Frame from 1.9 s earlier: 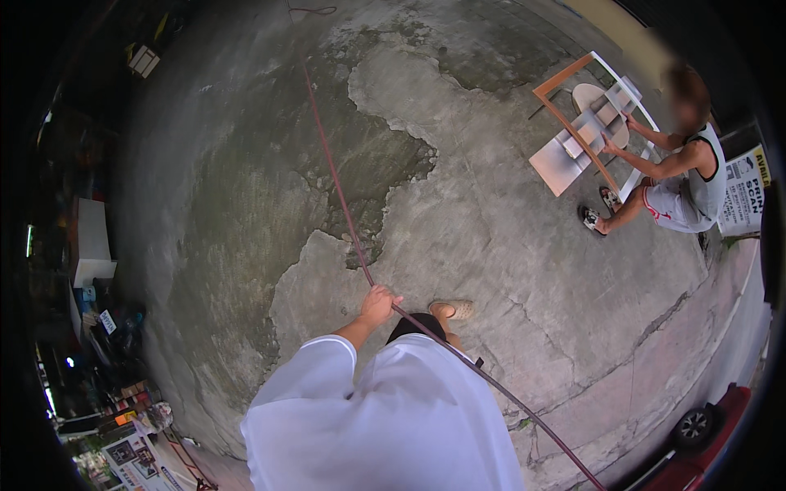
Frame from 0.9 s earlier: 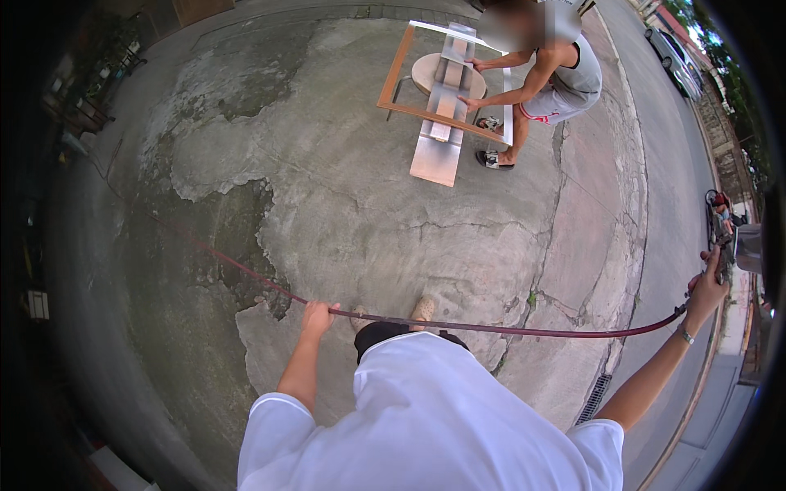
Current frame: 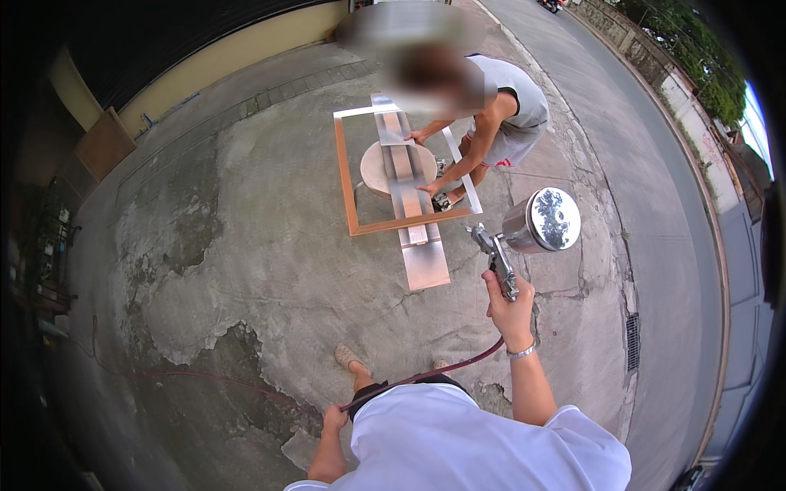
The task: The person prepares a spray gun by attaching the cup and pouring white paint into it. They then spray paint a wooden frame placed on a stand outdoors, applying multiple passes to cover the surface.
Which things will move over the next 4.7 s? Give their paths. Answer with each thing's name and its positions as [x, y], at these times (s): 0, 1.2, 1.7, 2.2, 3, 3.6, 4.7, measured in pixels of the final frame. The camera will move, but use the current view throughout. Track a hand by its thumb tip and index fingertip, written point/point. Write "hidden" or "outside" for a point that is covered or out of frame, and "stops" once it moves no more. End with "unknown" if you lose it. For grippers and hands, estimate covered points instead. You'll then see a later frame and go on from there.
metal spray gun with cup: [521, 238] [379, 204] [396, 211] [337, 209] [265, 236] [252, 188] [259, 143]
red air hose: [375, 393] [312, 315] [307, 285] [292, 252] [266, 245] [271, 215] [271, 193]
left hand: [351, 408]/[349, 408] [282, 326]/[281, 326] [278, 276]/[275, 278] [272, 245]/[270, 247] [246, 235]/[242, 235] [252, 204]/[248, 206] [260, 189]/[257, 190]
right hand: [490, 277]/[495, 274] [377, 253]/[388, 216] [355, 233]/[381, 214] [299, 229]/[325, 218] [236, 239]/[250, 234] [232, 179]/[242, 183] [232, 153]/[245, 151]

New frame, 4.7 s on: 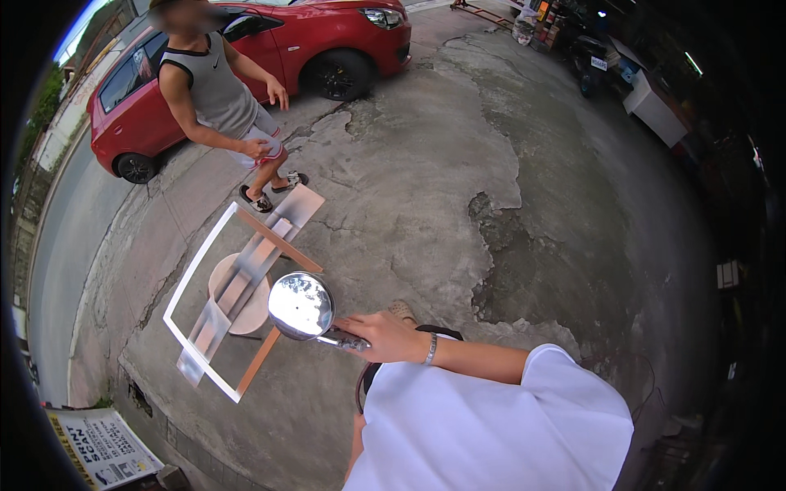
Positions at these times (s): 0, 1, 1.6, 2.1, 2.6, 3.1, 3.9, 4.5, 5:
metal spray gun with cup: [309, 313] [293, 314] [299, 312] [295, 308] [296, 300] [311, 275] [302, 207] [234, 227] [200, 230]
red air hose: [359, 388] [356, 377] [357, 377] [351, 378] [352, 379] [359, 372] [373, 336] [347, 319] [342, 315]
left hand: [366, 401]/[370, 405] [361, 391]/[363, 395] [365, 392]/[366, 395] [362, 391]/[363, 396] [361, 392]/[363, 399] [368, 393]/[370, 399] [377, 377]/[379, 381] [353, 356]/[356, 361] [347, 362]/[352, 368]
right hand: [348, 348]/[331, 322] [338, 344]/[324, 318] [341, 343]/[322, 316] [337, 336]/[319, 311] [341, 328]/[320, 299] [342, 307]/[323, 280] [318, 251]/[313, 237] [255, 262]/[248, 251] [221, 260]/[224, 255]

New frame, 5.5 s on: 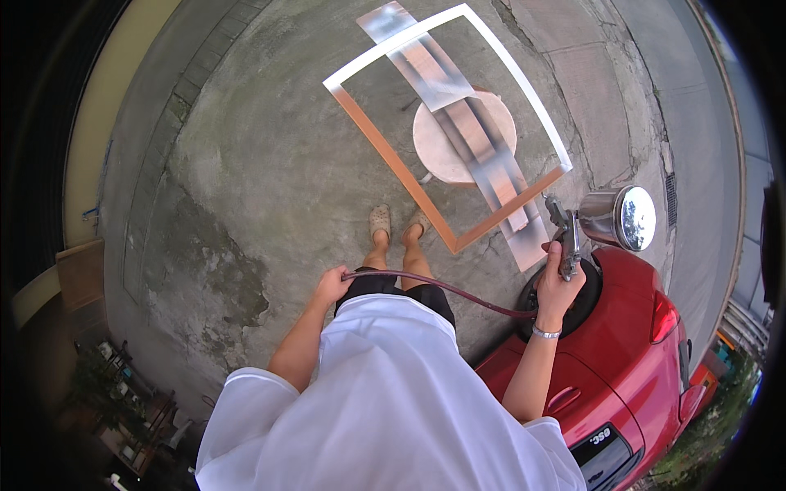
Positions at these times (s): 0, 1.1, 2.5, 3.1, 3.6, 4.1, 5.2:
metal spray gun with cup: [594, 223] [613, 249] [611, 199] [558, 76] [515, 16] [564, 57] hidden
red air hose: [405, 275] [419, 211] [444, 168] [381, 107] [348, 83] [386, 108] [360, 300]
left hand: [352, 277]/[346, 278] [358, 182]/[332, 186] [389, 124]/[366, 121] [314, 77]/[298, 87] [288, 67]/[273, 78] [333, 94]/[313, 104] [396, 276]/[392, 271]
right hand: [552, 243]/[547, 245] [594, 236]/[579, 242] [591, 185]/[581, 189] [537, 67]/[530, 76] [494, 9]/[491, 17] [542, 53]/[537, 62] unknown

